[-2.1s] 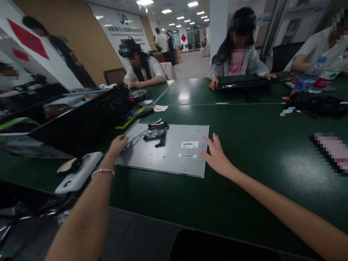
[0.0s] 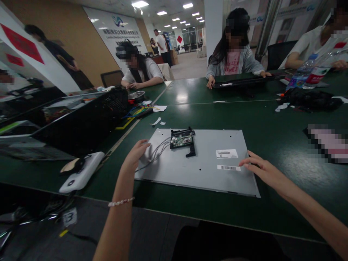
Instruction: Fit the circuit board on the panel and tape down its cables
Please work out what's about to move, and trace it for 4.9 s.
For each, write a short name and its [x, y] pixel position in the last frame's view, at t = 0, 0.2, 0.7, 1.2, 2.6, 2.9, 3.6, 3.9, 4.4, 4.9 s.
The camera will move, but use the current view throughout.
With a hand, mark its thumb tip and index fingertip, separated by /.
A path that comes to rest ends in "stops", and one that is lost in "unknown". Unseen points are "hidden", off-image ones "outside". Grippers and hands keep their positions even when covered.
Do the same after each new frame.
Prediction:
silver metal display panel: [196, 159] [204, 161] [217, 162] [231, 163] [242, 163] stops
green circuit board in black bracket with cables: [182, 140] [182, 140] [182, 140] [182, 140] [182, 140] [182, 140] [221, 143] [220, 142] [221, 144] [232, 152]
left hand: [150, 144]/[149, 142] [154, 146]/[154, 142] [163, 150]/[163, 145] [172, 153]/[172, 147] [187, 159]/[183, 149] [189, 160]/[183, 149] [215, 159]/[211, 132] [214, 157]/[210, 131] [215, 157]/[211, 131] [224, 167]/[223, 136]
right hand: [245, 165]/[238, 168] [252, 168]/[247, 168] [268, 164]/[266, 166] [284, 163]/[281, 162] [296, 162]/[295, 162] [293, 163]/[292, 163] [247, 154]/[240, 131] [232, 149]/[223, 125] [233, 150]/[222, 126] [245, 160]/[237, 132]

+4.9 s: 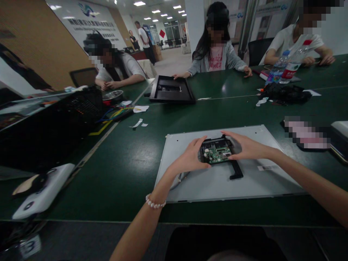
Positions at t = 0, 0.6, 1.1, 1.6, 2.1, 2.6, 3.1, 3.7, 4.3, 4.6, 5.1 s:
short white tape piece: [145, 125] [145, 125] [145, 125] [145, 125] [145, 125] [145, 125] [144, 125] [158, 119] [222, 137] stops
left hand: [210, 168]/[208, 136] [212, 171]/[210, 139] [199, 154]/[196, 133] [189, 148]/[188, 136] [197, 170]/[193, 144] [165, 133]/[162, 129] [155, 129]/[152, 128] [160, 121]/[161, 119] [218, 138]/[221, 138] [218, 140]/[221, 141] [219, 141]/[221, 139]
right hand: [229, 158]/[221, 131] [232, 161]/[226, 136] [235, 146]/[228, 134] [232, 164]/[225, 137] [233, 164]/[226, 138] [233, 162]/[227, 136] [232, 160]/[227, 136] stops

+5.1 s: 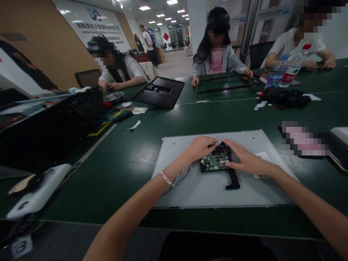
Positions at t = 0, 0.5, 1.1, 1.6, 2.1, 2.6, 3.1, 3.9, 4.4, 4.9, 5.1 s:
long white tape strip: [135, 125] [135, 125] [136, 126] [136, 125] [147, 133] [167, 149] [182, 164] [189, 172] stops
left hand: [216, 146]/[218, 143] [157, 125]/[160, 123] [131, 137]/[134, 135] [132, 137]/[136, 136] [141, 136]/[146, 135] [166, 152]/[171, 152] [178, 175]/[183, 174] [192, 182]/[191, 174] [183, 184]/[182, 172] [186, 184]/[187, 168] [187, 183]/[189, 169]
right hand: [227, 164]/[222, 141] [228, 165]/[223, 140] [227, 165]/[224, 140] [227, 165]/[223, 140] [227, 165]/[223, 141] [227, 165]/[223, 142] [228, 164]/[224, 140] [213, 189]/[198, 177] [209, 197]/[198, 192] [206, 195]/[194, 186] [205, 196]/[194, 185]

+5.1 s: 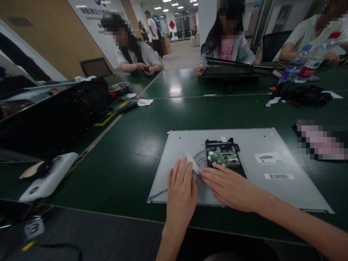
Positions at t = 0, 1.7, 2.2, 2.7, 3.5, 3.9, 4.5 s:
left hand: [193, 178]/[195, 164] [177, 180]/[173, 167] [169, 199]/[159, 183] [170, 204]/[160, 190] [167, 197]/[155, 183] [164, 191]/[151, 179] [158, 186]/[140, 182]
right hand: [210, 193]/[199, 180] [287, 168]/[285, 152] [306, 170]/[298, 155] [313, 169]/[302, 156] [309, 167]/[297, 155] [309, 166]/[297, 152] [303, 172]/[290, 147]

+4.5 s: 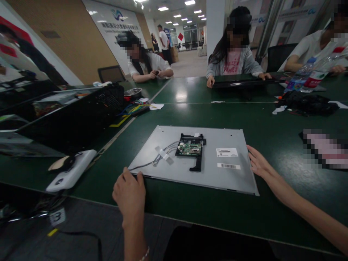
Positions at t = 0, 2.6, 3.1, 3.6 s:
silver metal display panel: [196, 157] [191, 151] [189, 151] [175, 150]
right hand: [250, 166]/[249, 146] [230, 175]/[226, 155] [231, 174]/[227, 151] [219, 178]/[212, 154]

